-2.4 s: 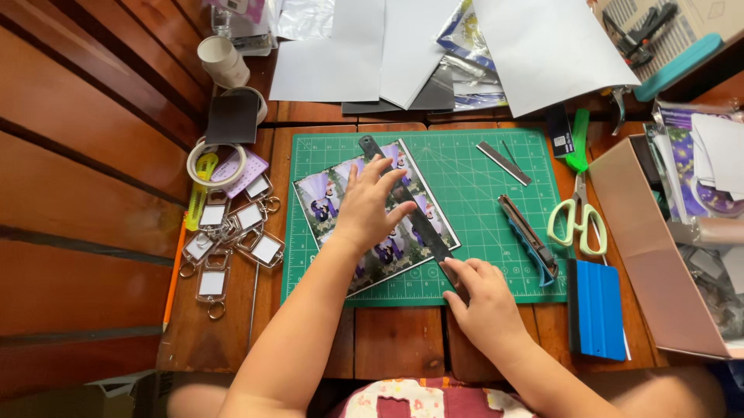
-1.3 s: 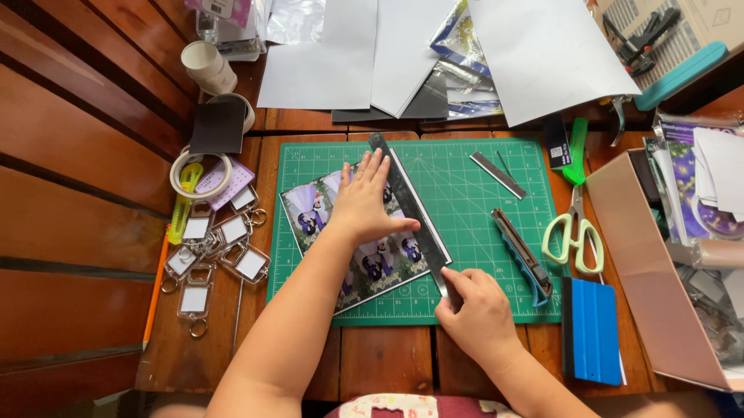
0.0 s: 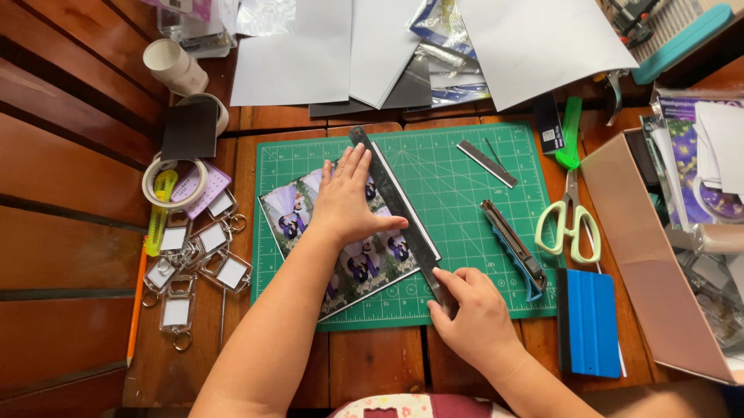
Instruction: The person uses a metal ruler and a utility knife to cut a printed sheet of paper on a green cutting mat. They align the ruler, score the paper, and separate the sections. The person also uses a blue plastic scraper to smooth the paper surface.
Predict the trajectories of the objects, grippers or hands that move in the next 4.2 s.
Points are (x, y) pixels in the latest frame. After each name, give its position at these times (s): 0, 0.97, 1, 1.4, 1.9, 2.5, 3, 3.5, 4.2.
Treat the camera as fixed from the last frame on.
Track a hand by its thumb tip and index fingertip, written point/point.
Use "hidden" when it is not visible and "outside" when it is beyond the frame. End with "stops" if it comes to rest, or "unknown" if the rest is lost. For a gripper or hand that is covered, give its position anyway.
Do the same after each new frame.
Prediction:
blue utility knife: (515, 250) (515, 250) (515, 250) (515, 250) (515, 250) (515, 250) (515, 250) (507, 239) (486, 218)
right hand: (433, 304)/(437, 270) (441, 297)/(439, 271) (441, 297)/(439, 271) (441, 298)/(438, 270) (440, 298)/(437, 271) (439, 299)/(436, 272) (440, 299)/(437, 272) (491, 268)/(503, 240) (490, 242)/(486, 201)

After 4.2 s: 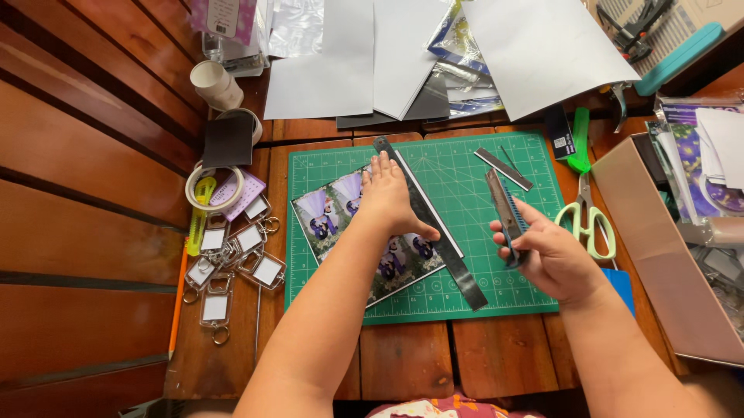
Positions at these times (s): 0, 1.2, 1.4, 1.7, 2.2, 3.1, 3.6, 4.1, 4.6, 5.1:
blue utility knife: (507, 216) (430, 179) (414, 173) (412, 175) (408, 174) (441, 229) (474, 275) (487, 294) (432, 182) (410, 173)
left hand: (441, 244)/(391, 164) (440, 241)/(393, 164) (425, 206)/(393, 161) (420, 197)/(395, 160) (418, 191)/(394, 159) (440, 242)/(391, 160) unknown
right hand: (511, 239)/(505, 202) (429, 188)/(430, 159) (416, 186)/(415, 158) (415, 186)/(413, 158) (414, 185)/(409, 160) (454, 248)/(441, 215) (481, 300)/(473, 260) (499, 319)/(486, 276) (436, 196)/(433, 169) (414, 182)/(411, 159)

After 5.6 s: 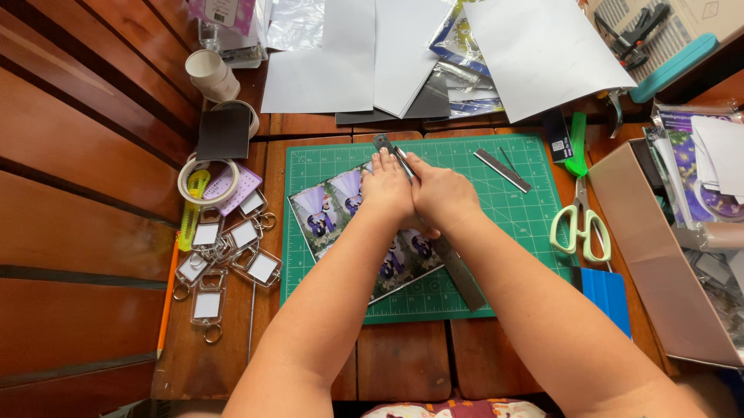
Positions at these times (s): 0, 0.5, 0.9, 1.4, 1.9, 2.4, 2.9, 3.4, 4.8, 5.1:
blue utility knife: (409, 172) (430, 206) (460, 252) (482, 288) (500, 252) (413, 166) (409, 168) (409, 173) (481, 285) (486, 289)
left hand: (421, 189)/(397, 155) (435, 236)/(392, 157) (441, 240)/(391, 157) unknown
right hand: (415, 180)/(407, 157) (441, 216)/(429, 191) (474, 274)/(460, 240) (493, 313)/(482, 272) (508, 274)/(493, 238) (415, 174)/(410, 151) (412, 175)/(406, 153) (417, 180)/(409, 161) (489, 307)/(479, 267) (499, 319)/(487, 277)

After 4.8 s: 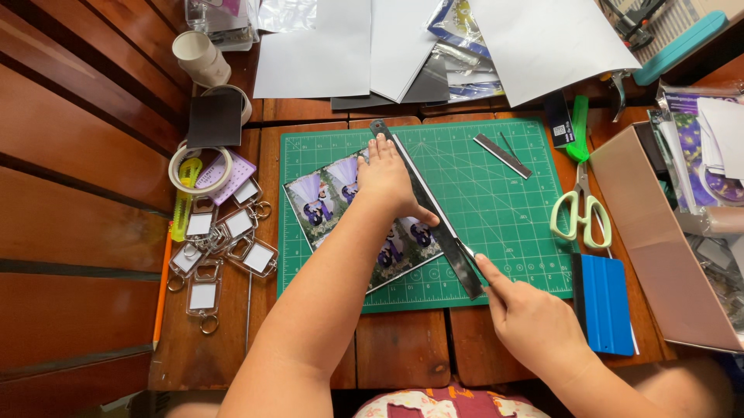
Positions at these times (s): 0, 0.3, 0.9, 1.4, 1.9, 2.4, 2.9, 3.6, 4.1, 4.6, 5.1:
metal ruler: hidden (426, 208) (427, 208) (426, 207) (427, 208) (427, 208) (423, 203) (474, 178) (492, 162) (530, 156) (536, 160)
blue utility knife: (480, 273) (485, 277) (495, 187) (445, 168) (507, 133) (514, 139) (459, 236) (511, 218) (521, 224) (542, 235) (545, 242)
printed photo sheet: (371, 218) (371, 218) (371, 218) (371, 218) (371, 218) (371, 218) (371, 226) (382, 213) (404, 201) (448, 197) (448, 197)
long thin trimmed paper strip: hidden (430, 187) (430, 187) (430, 185) (509, 151) (496, 150) (506, 157) stops
white paper sheet: (549, 41) (549, 41) (549, 41) (549, 41) (549, 41) (549, 41) (549, 41) (549, 41) (549, 41) (549, 41) (557, 21)
right hand: (489, 295)/(478, 255) (499, 306)/(486, 265) (484, 213)/(497, 193) (446, 198)/(448, 190) (513, 157)/(516, 156) (509, 170)/(514, 165) (460, 268)/(475, 239) (481, 245)/(490, 235) (489, 244)/(496, 237) (502, 246)/(511, 240) (503, 249)/(513, 242)

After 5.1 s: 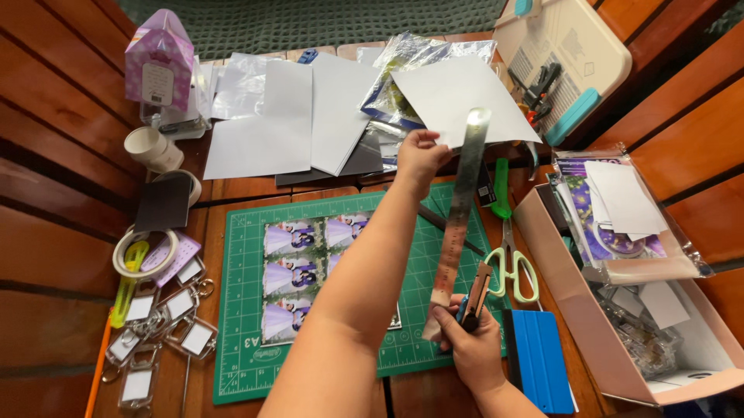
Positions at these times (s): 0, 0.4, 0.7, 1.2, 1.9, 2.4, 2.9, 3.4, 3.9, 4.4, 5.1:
metal ruler: (457, 223) (479, 217) (474, 216) (469, 216) (457, 216) (449, 219) (404, 269) (385, 273) stops
blue utility knife: (474, 301) (488, 302) (484, 299) (481, 299) (475, 299) (470, 299) (437, 307) (413, 313) (403, 331) stops
printed photo sheet: (323, 278) (323, 278) (323, 278) (323, 278) (364, 264) (364, 273) (365, 292) stops
white paper sheet: (463, 102) (334, 185) (277, 254) (287, 272) stops
left hand: (446, 147)/(436, 138) (272, 231)/(272, 201) (200, 332)/(208, 293) (227, 357)/(216, 314) (411, 314)/(383, 243) (388, 255)/(357, 202) (369, 237)/(353, 206) (384, 245)/(372, 211) (390, 287)/(366, 209) (389, 291)/(365, 210) unknown
right hand: (436, 310)/(446, 303) (447, 307)/(457, 302) (442, 309)/(451, 304) (442, 311)/(450, 304) (437, 311)/(444, 303) (436, 311)/(441, 304) (419, 332)/(424, 307) (404, 342)/(419, 307) (400, 358)/(409, 319) stops

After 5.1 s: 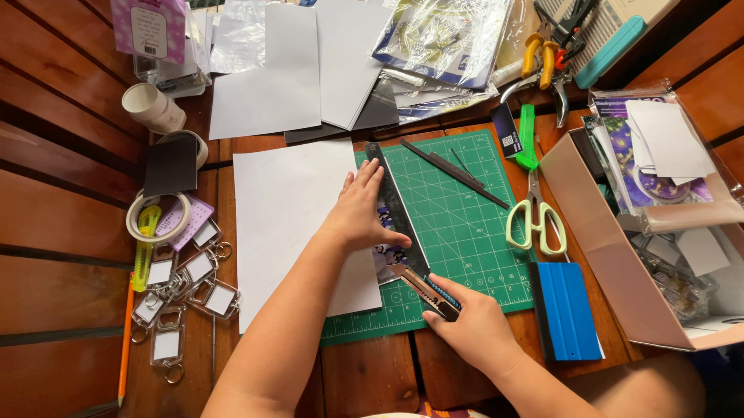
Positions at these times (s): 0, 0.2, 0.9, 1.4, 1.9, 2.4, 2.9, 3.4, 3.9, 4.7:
blue utility knife: (428, 293) (428, 293) (428, 293) (425, 304) (427, 304) (427, 303) (429, 300) (422, 193) (400, 183) (404, 206)
right hand: (428, 316)/(431, 277) (427, 316)/(431, 277) (427, 316)/(430, 276) (426, 323)/(433, 283) (429, 322)/(433, 282) (429, 321)/(433, 282) (428, 321)/(433, 282) (420, 216)/(425, 184) (400, 194)/(402, 168) (413, 219)/(409, 192)

